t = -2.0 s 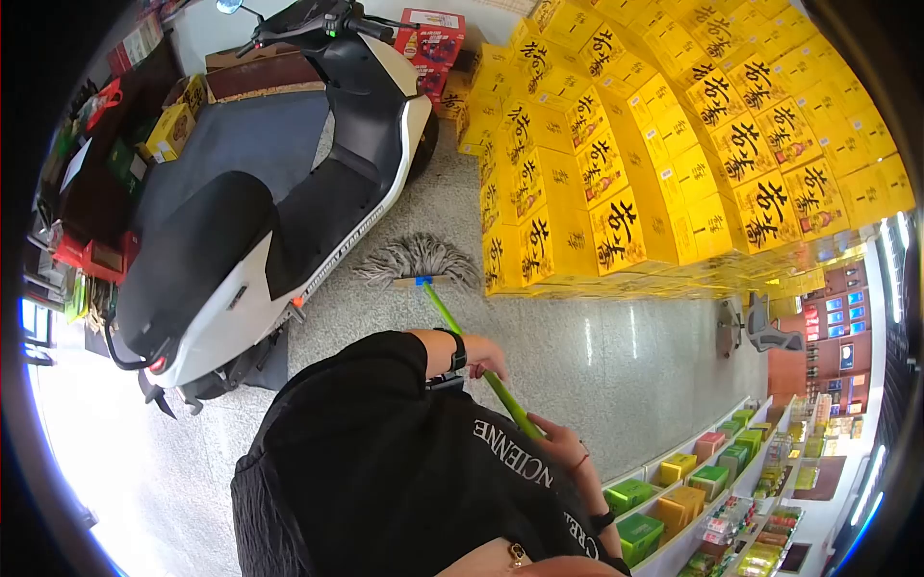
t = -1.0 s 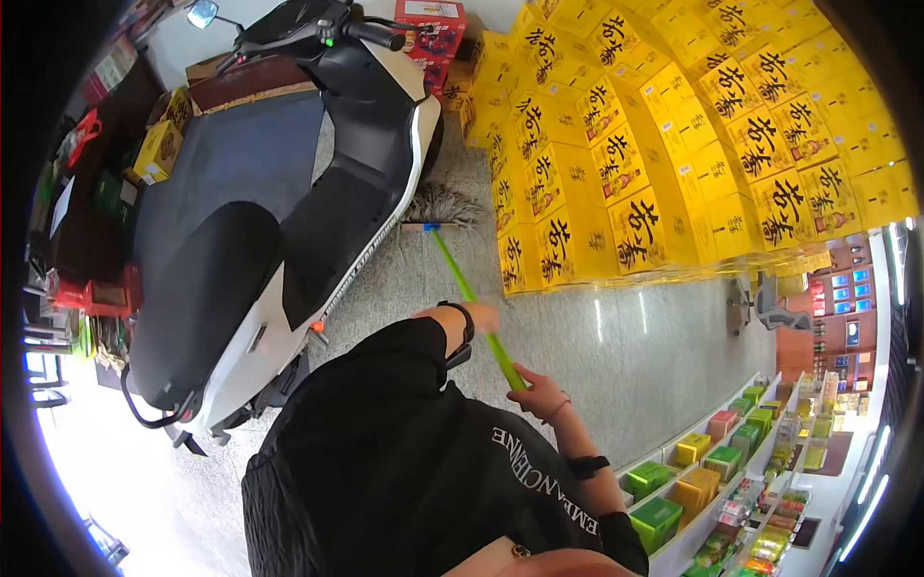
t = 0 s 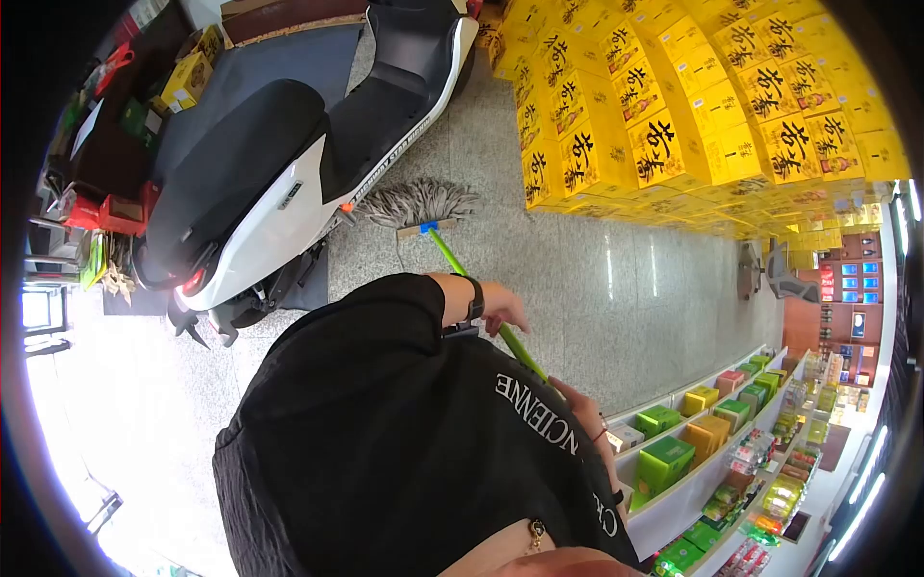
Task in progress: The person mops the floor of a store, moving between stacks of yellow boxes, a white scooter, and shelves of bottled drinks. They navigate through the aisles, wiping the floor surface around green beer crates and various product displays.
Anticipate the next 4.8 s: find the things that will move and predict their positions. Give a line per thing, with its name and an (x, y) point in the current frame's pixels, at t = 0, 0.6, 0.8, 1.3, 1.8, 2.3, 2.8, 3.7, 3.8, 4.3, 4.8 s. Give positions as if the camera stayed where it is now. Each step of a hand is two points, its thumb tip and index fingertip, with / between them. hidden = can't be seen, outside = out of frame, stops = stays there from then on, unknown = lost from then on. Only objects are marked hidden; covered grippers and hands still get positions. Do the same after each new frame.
string mop with green handle: (456, 265) (436, 176) (430, 167) (413, 206) (400, 346) (385, 360) (377, 266) (340, 329) (337, 362) (311, 439) (320, 412)
left hand: (527, 329)/(503, 329) (468, 227)/(458, 230) (449, 216)/(448, 219) (440, 249)/(434, 254) (441, 406)/(429, 392) (433, 418)/(423, 406) (404, 310)/(392, 309) (369, 382)/(360, 371) (369, 409)/(358, 396) (349, 497)/(350, 478) (360, 458)/(360, 448)
right hand: (550, 402)/(552, 378) (473, 271)/(483, 257) (446, 242)/(458, 227) (424, 302)/(439, 281) (440, 486)/(451, 461) (429, 510)/(440, 484) (378, 380)/(395, 357) (340, 454)/(357, 431) (335, 482)/(354, 462) (336, 569)/(344, 552) (328, 550)/(339, 533)

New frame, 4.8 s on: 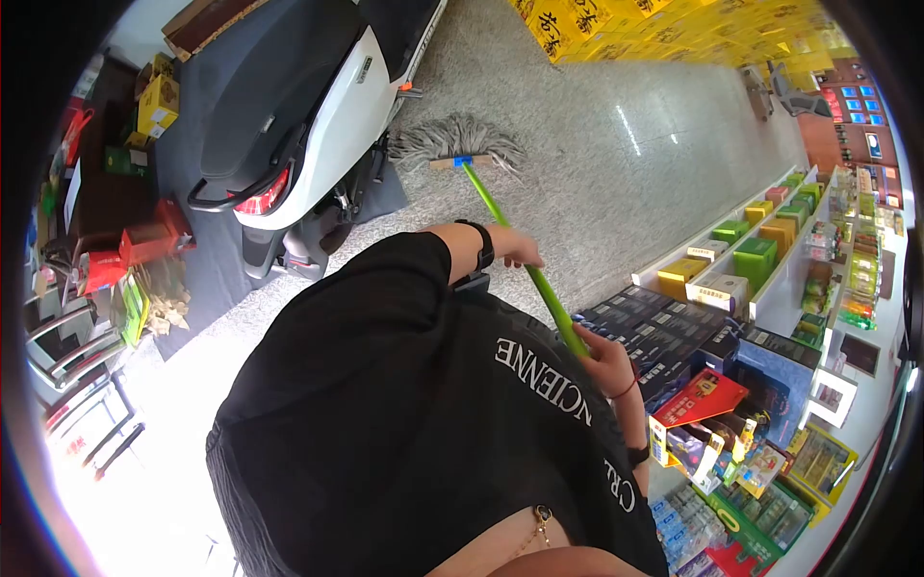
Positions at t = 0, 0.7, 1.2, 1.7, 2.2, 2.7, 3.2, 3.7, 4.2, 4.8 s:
string mop with green handle: (497, 213) (465, 118) (468, 173) (469, 325) (479, 304) (499, 197) (512, 240) (519, 392) (529, 422) (589, 333)
left hand: (542, 266)/(531, 265) (494, 159)/(479, 167) (504, 219)/(489, 223) (503, 380)/(489, 370) (503, 347)/(489, 339) (518, 239)/(504, 241) (530, 284)/(512, 282) (531, 441)/(516, 423) (530, 468)/(517, 449) (583, 363)/(570, 352)
right hand: (577, 358)/(580, 328) (494, 207)/(506, 192) (508, 291)/(519, 268) (502, 463)/(511, 441) (501, 440)/(514, 416) (523, 313)/(535, 291) (536, 367)/(546, 345) (525, 506)/(533, 490) (526, 534)/(534, 519) (581, 430)/(588, 414)

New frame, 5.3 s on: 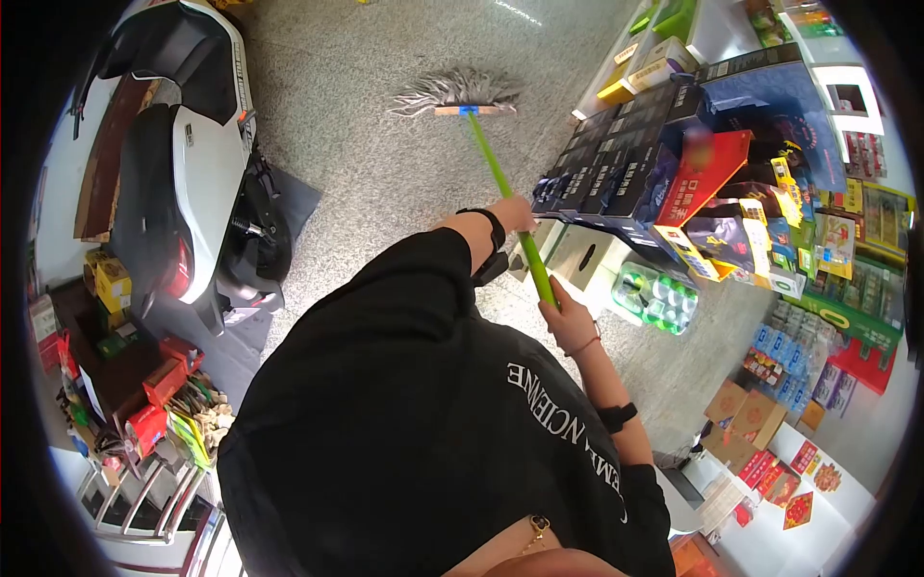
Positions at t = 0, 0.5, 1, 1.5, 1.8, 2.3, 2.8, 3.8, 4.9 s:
string mop with green handle: (500, 179) (557, 313) (556, 349) (588, 262) (593, 227) (598, 286) (591, 387) (458, 384) (572, 449)
left hand: (530, 229)/(517, 224) (582, 352)/(565, 334) (589, 391)/(570, 374) (610, 304)/(591, 294) (606, 263)/(587, 254) (615, 311)/(600, 307) (632, 389)/(614, 378) (488, 363)/(486, 359) (606, 414)/(593, 407)
right hand: (543, 304)/(553, 280) (590, 436)/(599, 403) (603, 459)/(606, 435) (623, 375)/(628, 348) (623, 337)/(627, 310) (633, 389)/(634, 357) (661, 446)/(655, 420) (556, 457)/(543, 427) (670, 471)/(660, 462)

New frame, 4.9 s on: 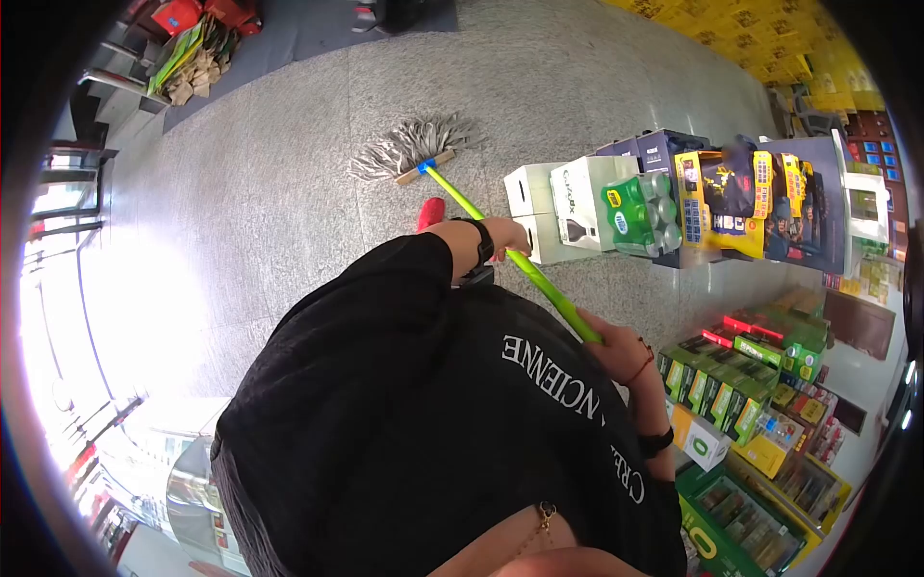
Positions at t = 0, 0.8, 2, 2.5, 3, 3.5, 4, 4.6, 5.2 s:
string mop with green handle: (475, 213) (382, 134) (352, 245) (342, 300) (302, 249) (228, 170) (229, 204) (275, 336) (264, 340)
left hand: (526, 254)/(513, 249) (433, 159)/(421, 172) (419, 277)/(413, 271) (420, 330)/(413, 321) (373, 270)/(371, 269) (277, 171)/(276, 183) (282, 211)/(279, 220) (352, 362)/(347, 346) (343, 364)/(343, 348)
right hand: (588, 344)/(583, 311) (452, 221)/(455, 188) (443, 368)/(437, 336) (441, 432)/(437, 402) (362, 373)/(361, 337) (234, 230)/(242, 202) (236, 282)/(241, 248) (348, 462)/(340, 429) (341, 466)/(328, 437)

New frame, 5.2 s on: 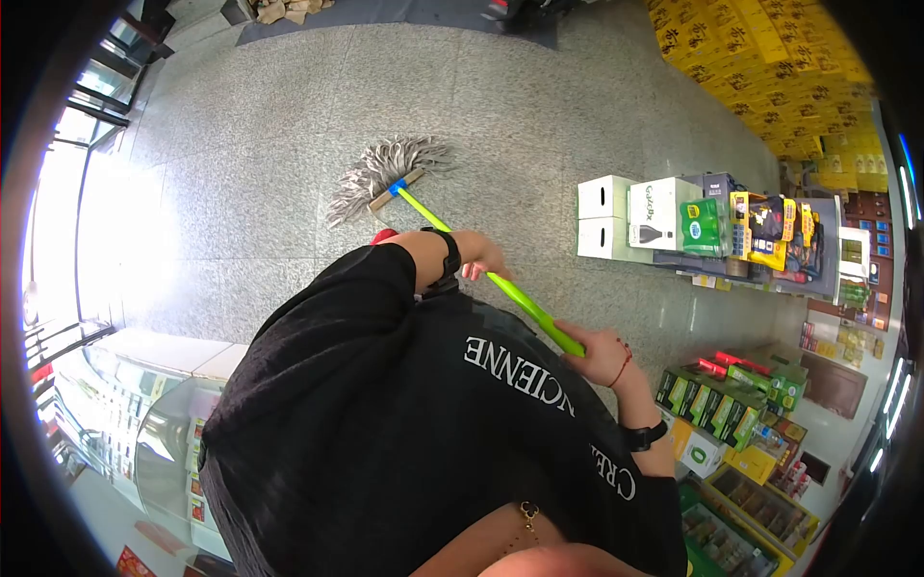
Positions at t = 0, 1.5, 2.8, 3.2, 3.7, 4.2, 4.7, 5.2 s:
string mop with green handle: (440, 226) (278, 157) (212, 93) (205, 87) (180, 145) (144, 189) (148, 150) (157, 70)
left hand: (511, 277)/(492, 271) (335, 197)/(325, 200) (244, 112)/(242, 122) (233, 105)/(232, 114) (207, 174)/(210, 175) (177, 246)/(187, 240) (170, 182)/(173, 183) (171, 77)/(176, 82)
right hand: (565, 356)/(559, 320) (308, 260)/(315, 226) (192, 137)/(210, 119) (184, 130)/(199, 112) (159, 217)/(170, 193) (128, 298)/(135, 272) (121, 219)/(132, 201) (139, 93)/(150, 83)

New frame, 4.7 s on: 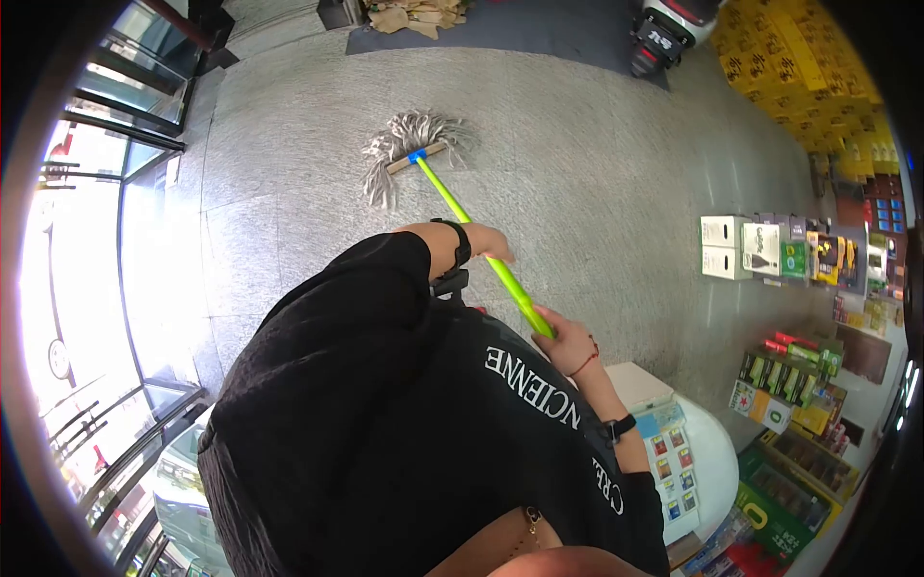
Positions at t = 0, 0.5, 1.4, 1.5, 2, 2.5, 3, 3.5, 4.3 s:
string mop with green handle: (461, 213) (377, 72) (373, 173) (371, 201) (331, 230) (279, 143) (251, 72) (243, 88) (200, 177)
left hand: (515, 264)/(489, 257) (413, 93)/(402, 99) (416, 206)/(403, 213) (414, 241)/(402, 245) (391, 283)/(386, 275) (319, 172)/(314, 182) (276, 85)/(278, 88) (267, 106)/(268, 109) (234, 200)/(237, 205)
right hand: (536, 337)/(538, 308) (401, 109)/(410, 97) (397, 281)/(409, 248) (399, 325)/(409, 291) (378, 378)/(382, 342) (279, 223)/(291, 198) (242, 100)/(253, 86) (236, 130)/(251, 111) (176, 260)/(190, 237)

